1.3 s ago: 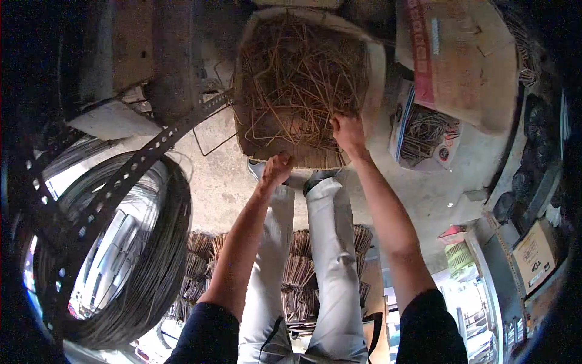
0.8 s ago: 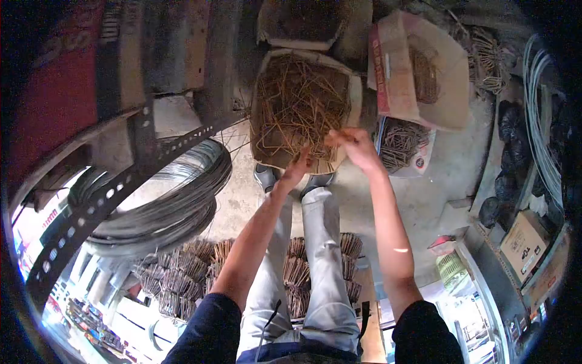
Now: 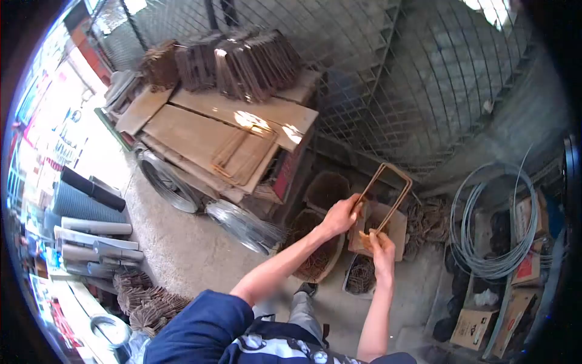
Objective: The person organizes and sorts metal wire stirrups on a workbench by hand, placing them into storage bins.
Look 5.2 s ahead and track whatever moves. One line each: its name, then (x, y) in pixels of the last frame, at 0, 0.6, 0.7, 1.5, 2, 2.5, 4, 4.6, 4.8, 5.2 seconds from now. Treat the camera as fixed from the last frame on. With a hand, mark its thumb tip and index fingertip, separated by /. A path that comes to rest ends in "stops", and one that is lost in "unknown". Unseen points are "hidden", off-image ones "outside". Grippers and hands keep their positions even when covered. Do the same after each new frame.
bunch of rusty rectangular wire stirrups: (382, 200) (295, 132) (272, 135) (251, 156) (248, 151) (248, 151) hidden hidden hidden hidden
left hand: (360, 206)/(361, 200) (246, 140)/(245, 135) (228, 140)/(227, 136) (237, 146)/(237, 130) (333, 217)/(334, 208) (324, 268)/(321, 266) (301, 271)/(303, 266) (303, 271)/(306, 269) (307, 268)/(311, 265) (311, 262)/(309, 262)
right hand: (372, 234)/(369, 230) (269, 174)/(279, 166) (247, 169)/(257, 162) (260, 175)/(277, 173) (341, 243)/(344, 247) (335, 293)/(335, 299) (318, 271)/(319, 265) (316, 271)/(320, 268) (319, 266)/(322, 264) (328, 266)/(329, 263)

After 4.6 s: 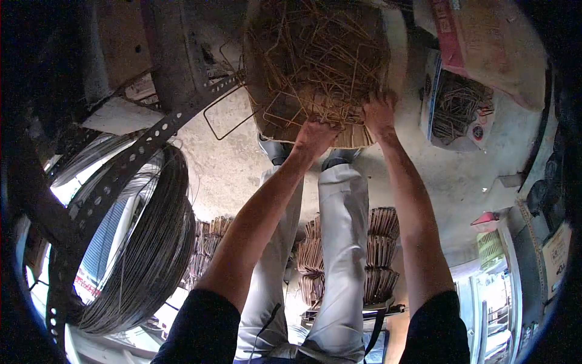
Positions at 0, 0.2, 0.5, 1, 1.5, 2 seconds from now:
bunch of rusty rectangular wire stirrups: (338, 104) (341, 103) (356, 93) (356, 113) (332, 107) (324, 104)
left hand: (332, 140)/(337, 129) (338, 134)/(346, 121) (341, 130)/(335, 125) (344, 131)/(349, 133) (313, 141)/(311, 140) (317, 136)/(311, 135)
right hand: (361, 109)/(366, 99) (365, 108)/(370, 99) (387, 108)/(388, 97) (391, 129)/(384, 131) (354, 118)/(364, 109) (338, 124)/(345, 113)

